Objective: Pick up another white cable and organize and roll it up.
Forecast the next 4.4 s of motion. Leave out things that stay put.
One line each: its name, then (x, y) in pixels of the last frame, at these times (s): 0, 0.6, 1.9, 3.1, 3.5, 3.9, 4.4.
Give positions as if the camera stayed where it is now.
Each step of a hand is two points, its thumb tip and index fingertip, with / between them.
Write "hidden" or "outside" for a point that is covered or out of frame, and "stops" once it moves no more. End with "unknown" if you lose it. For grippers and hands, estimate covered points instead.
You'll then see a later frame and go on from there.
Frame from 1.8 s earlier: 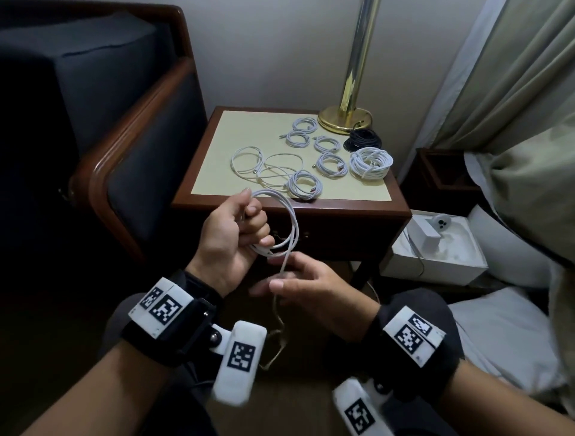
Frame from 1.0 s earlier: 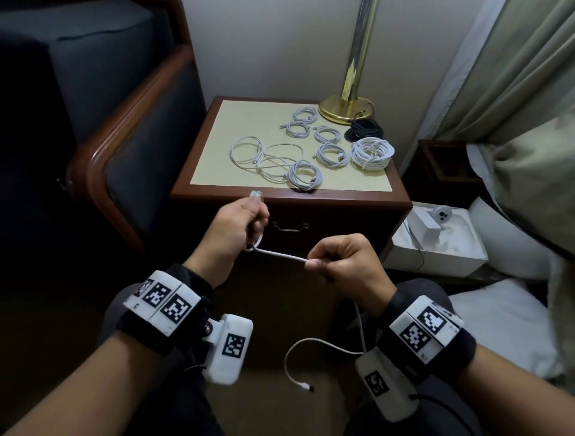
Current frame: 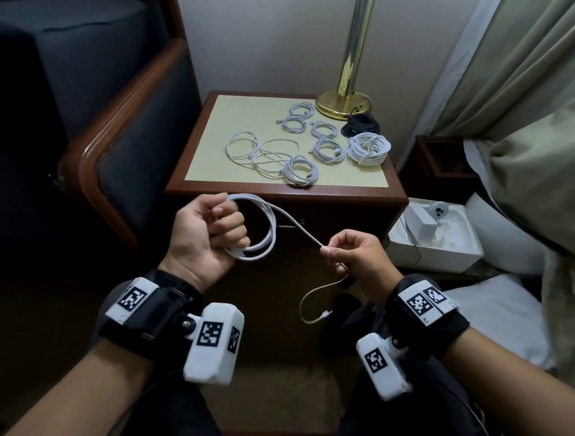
white cable: (252, 227) (272, 250) (277, 259) (280, 279) (281, 290) (295, 271) (290, 274)
left hand: (225, 198)/(213, 215) (271, 212)/(282, 234) (266, 222)/(241, 240) (292, 237)/(288, 271) (302, 261)/(306, 274) (295, 243)/(304, 262) (286, 240)/(292, 257)
right hand: (320, 250)/(331, 250) (287, 272)/(300, 281) (310, 249)/(313, 253) (281, 281)/(291, 279) (292, 279)/(298, 286) (302, 266)/(306, 279) (291, 278)/(300, 287)

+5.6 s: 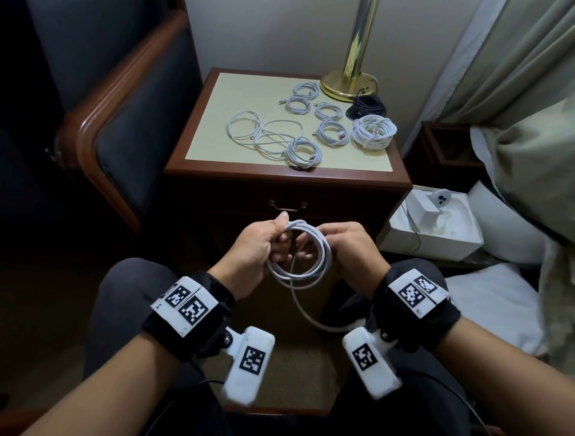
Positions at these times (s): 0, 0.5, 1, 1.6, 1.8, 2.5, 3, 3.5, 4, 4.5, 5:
white cable: (299, 255) (294, 254) (292, 241) (286, 236) (273, 235) (295, 223) (296, 229) (303, 238) (306, 242) (304, 243) (300, 246)
left hand: (285, 211)/(282, 238) (288, 208)/(297, 230) (289, 203)/(288, 225) (281, 198)/(282, 219) (273, 198)/(273, 219) (263, 194)/(279, 212) (267, 201)/(282, 213) (288, 194)/(292, 223) (295, 209)/(301, 228) (289, 201)/(299, 223) (291, 208)/(307, 232)
right hand: (309, 242)/(300, 243) (306, 246)/(302, 248) (300, 248)/(301, 234) (311, 219)/(317, 234) (302, 230)/(310, 245) (309, 217)/(304, 232) (305, 232)/(302, 232) (312, 211)/(313, 234) (319, 220)/(316, 235) (316, 218)/(316, 236) (313, 222)/(314, 235)

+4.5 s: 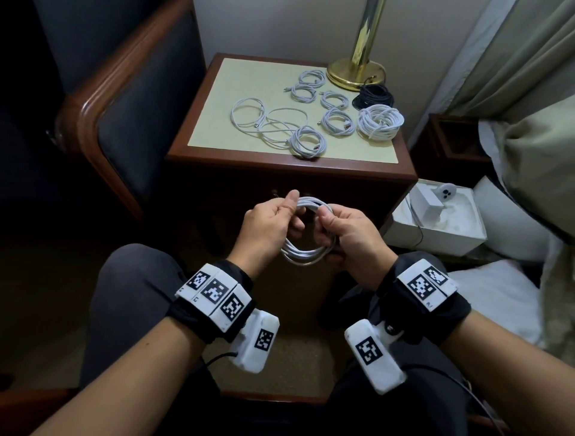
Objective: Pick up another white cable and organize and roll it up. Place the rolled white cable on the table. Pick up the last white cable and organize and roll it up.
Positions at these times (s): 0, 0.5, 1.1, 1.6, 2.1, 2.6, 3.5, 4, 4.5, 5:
white cable: (307, 231) (304, 234) (303, 234) (309, 215) (357, 167) (367, 154) stops
white cable: (266, 123) (266, 123) (266, 123) (266, 123) (266, 123) (266, 123) (262, 119) (257, 57) outside (273, 16)
left hand: (292, 189)/(302, 213) (294, 197)/(310, 221) (295, 207)/(308, 220) (298, 182)/(308, 195) (253, 141)/(252, 141) (224, 130)/(210, 120) (227, 131)/(212, 120) (226, 131)/(213, 121) (221, 55)/(197, 44) (282, 0)/(288, 21)
right hand: (319, 207)/(319, 225) (316, 212)/(317, 224) (316, 211)/(313, 224) (327, 210)/(324, 210) (372, 167)/(370, 169) (380, 148)/(381, 149) (281, 120)/(278, 124) outside outside unknown

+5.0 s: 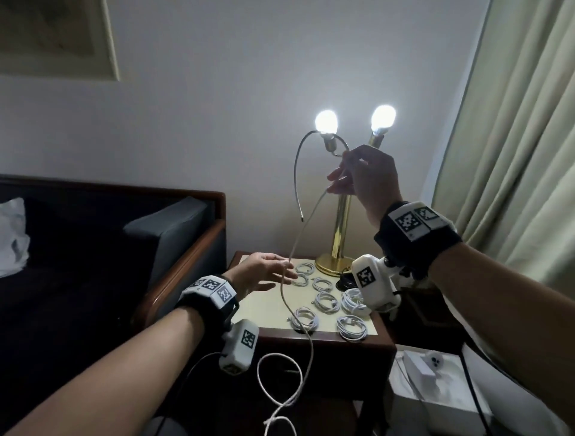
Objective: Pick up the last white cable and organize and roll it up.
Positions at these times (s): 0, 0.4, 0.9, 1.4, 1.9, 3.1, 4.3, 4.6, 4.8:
white cable: (287, 270) (259, 238) (297, 205) (291, 210) (303, 210) (314, 273) (343, 308) (322, 311) (326, 330)
left hand: (290, 262)/(293, 268) (269, 225)/(271, 244) (309, 198)/(309, 211) (244, 222)/(246, 236) (294, 202)/(294, 218) (249, 272)/(243, 286) (247, 279)/(241, 295) (241, 258)/(249, 267) (255, 267)/(265, 275)
right hand: (343, 156)/(338, 163) (380, 172)/(376, 173) (305, 209)/(311, 215) (374, 216)/(361, 222) (313, 227)/(316, 215) (357, 276)/(361, 280) (390, 317)/(390, 326) (358, 347)/(367, 350) (334, 356)/(343, 364)

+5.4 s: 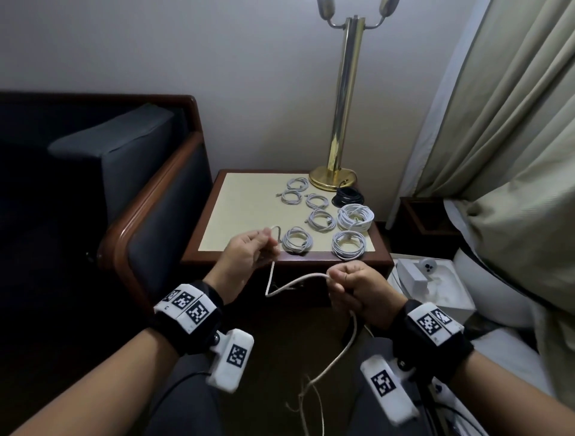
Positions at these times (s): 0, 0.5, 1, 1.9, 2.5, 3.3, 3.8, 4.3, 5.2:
white cable: (310, 276) (310, 261) (280, 237) (302, 278) (300, 280) (251, 254) (271, 286) (296, 311) (239, 253)
left hand: (267, 230)/(278, 248) (290, 261)/(291, 280) (231, 224)/(228, 234) (289, 255)/(298, 273) (292, 254)/(297, 273) (223, 237)/(214, 246) (263, 249)/(270, 266) (301, 277)/(302, 300) (218, 230)/(212, 245)
right hand: (325, 271)/(341, 288) (356, 248)/(357, 262) (345, 283)/(351, 287) (325, 239)/(338, 262) (312, 281)/(312, 287) (337, 281)/(345, 281) (292, 312)/(304, 325) (299, 283)/(316, 281) (341, 294)/(343, 298)

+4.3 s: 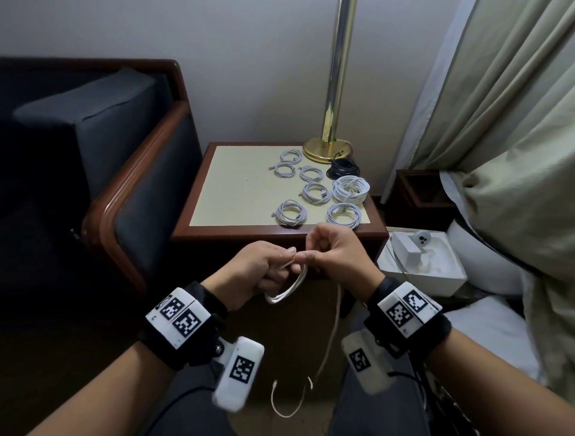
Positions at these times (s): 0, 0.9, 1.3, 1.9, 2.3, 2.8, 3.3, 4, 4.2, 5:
white cable: (289, 282) (230, 225) (252, 243) (278, 263) (282, 270) (243, 234) (226, 218) (286, 280) (286, 284) (287, 291)
left hand: (294, 248)/(295, 271) (206, 201)/(200, 216) (230, 205)/(244, 216) (277, 239)/(286, 262) (284, 237)/(286, 266) (224, 209)/(228, 224) (207, 198)/(219, 215) (287, 253)/(294, 278) (291, 252)/(296, 279) (282, 254)/(270, 277)
right hand: (293, 254)/(310, 251) (336, 265)/(338, 269) (309, 286)/(315, 299) (308, 241)/(314, 266) (304, 246)/(311, 253) (328, 263)/(330, 266) (326, 263)/(331, 270) (305, 263)/(307, 281) (304, 260)/(305, 276) (308, 272)/(304, 273)

